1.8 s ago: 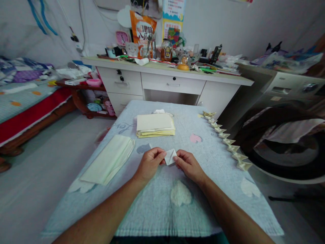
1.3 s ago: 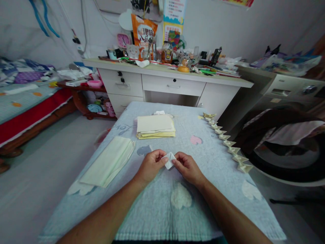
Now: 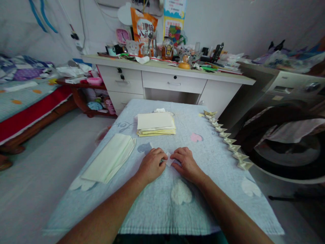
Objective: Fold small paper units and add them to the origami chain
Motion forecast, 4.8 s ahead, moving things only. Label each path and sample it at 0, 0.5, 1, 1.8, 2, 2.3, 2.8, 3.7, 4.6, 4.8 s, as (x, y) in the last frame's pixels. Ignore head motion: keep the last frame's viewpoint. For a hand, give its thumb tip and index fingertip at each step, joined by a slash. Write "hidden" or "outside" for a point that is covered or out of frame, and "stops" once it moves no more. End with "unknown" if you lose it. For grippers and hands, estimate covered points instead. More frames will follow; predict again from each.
left hand: (164, 162)/(168, 161) (165, 161)/(167, 161) (165, 163)/(168, 158) (165, 159)/(165, 161) (165, 158)/(165, 161) (165, 158)/(163, 160) stops
right hand: (173, 164)/(169, 160) (172, 160)/(170, 161) (173, 163)/(169, 159) (172, 159)/(171, 160) (172, 158)/(173, 159) (172, 156)/(173, 158) stops

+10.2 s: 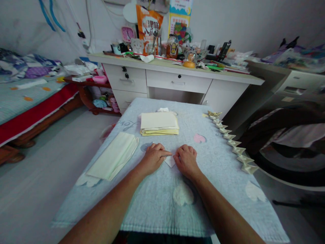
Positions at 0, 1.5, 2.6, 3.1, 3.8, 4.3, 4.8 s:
small white folded paper: (170, 161) (170, 159) (173, 152) (172, 157) (170, 159) (169, 157) (168, 156)
left hand: (165, 157)/(173, 154) (168, 158)/(171, 150) (171, 152)/(168, 154) (169, 156)/(170, 158) (165, 160)/(168, 160) (167, 160)/(166, 162) (166, 159)/(165, 160)
right hand: (175, 156)/(177, 156) (173, 159)/(175, 156) (170, 156)/(172, 158) (177, 158)/(173, 156) (175, 161)/(170, 159) stops

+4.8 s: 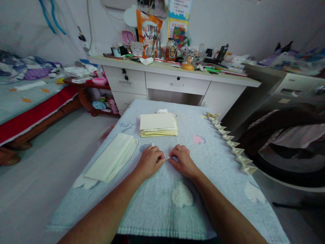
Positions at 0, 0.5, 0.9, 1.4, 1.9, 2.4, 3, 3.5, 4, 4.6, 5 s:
left hand: (165, 160)/(163, 161) (166, 161)/(165, 163) (165, 161)/(165, 164) (165, 159)/(163, 163) (164, 156)/(162, 159) (164, 157)/(160, 160) (163, 158)/(167, 153) stops
right hand: (169, 160)/(169, 158) (168, 160)/(167, 160) (168, 161)/(167, 160) (168, 159)/(168, 158) (170, 155)/(171, 157) (170, 155)/(172, 157) (170, 155)/(172, 156) (173, 154)/(173, 156) (170, 154)/(173, 156) (168, 156)/(173, 156) (172, 154)/(173, 155)

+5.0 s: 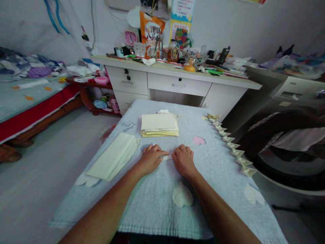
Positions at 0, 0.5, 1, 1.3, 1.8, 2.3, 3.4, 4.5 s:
left hand: (162, 159)/(170, 154) (163, 159)/(169, 154) (162, 159)/(170, 154) (162, 159)/(169, 154) (163, 160)/(165, 154) (168, 157)/(168, 158) (168, 155)/(169, 156) (166, 154)/(166, 156)

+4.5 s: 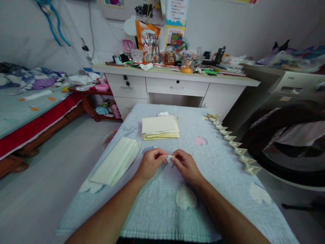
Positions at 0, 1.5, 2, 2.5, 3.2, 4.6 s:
right hand: (171, 158)/(172, 161) (172, 157)/(172, 159) (175, 154)/(173, 156) (175, 155)/(174, 153) (173, 157)/(173, 158) (175, 157)/(176, 159)

